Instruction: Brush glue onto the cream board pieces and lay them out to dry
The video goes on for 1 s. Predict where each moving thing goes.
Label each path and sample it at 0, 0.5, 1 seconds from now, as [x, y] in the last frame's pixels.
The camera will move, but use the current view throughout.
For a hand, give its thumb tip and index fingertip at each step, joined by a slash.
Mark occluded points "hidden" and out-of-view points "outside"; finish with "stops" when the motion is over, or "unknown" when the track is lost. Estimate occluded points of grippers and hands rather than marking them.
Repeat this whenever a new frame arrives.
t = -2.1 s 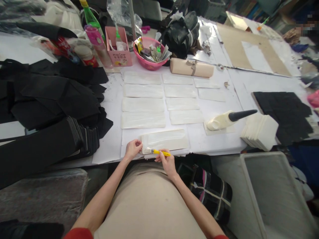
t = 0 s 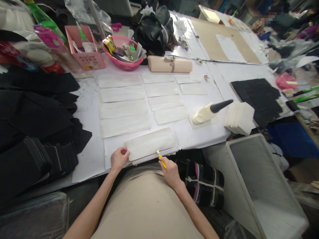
yellow-handled glue brush: [162, 160] [169, 149] [185, 150]
right hand: [162, 162]/[159, 159] [172, 150]/[169, 148] [185, 151]/[183, 149]

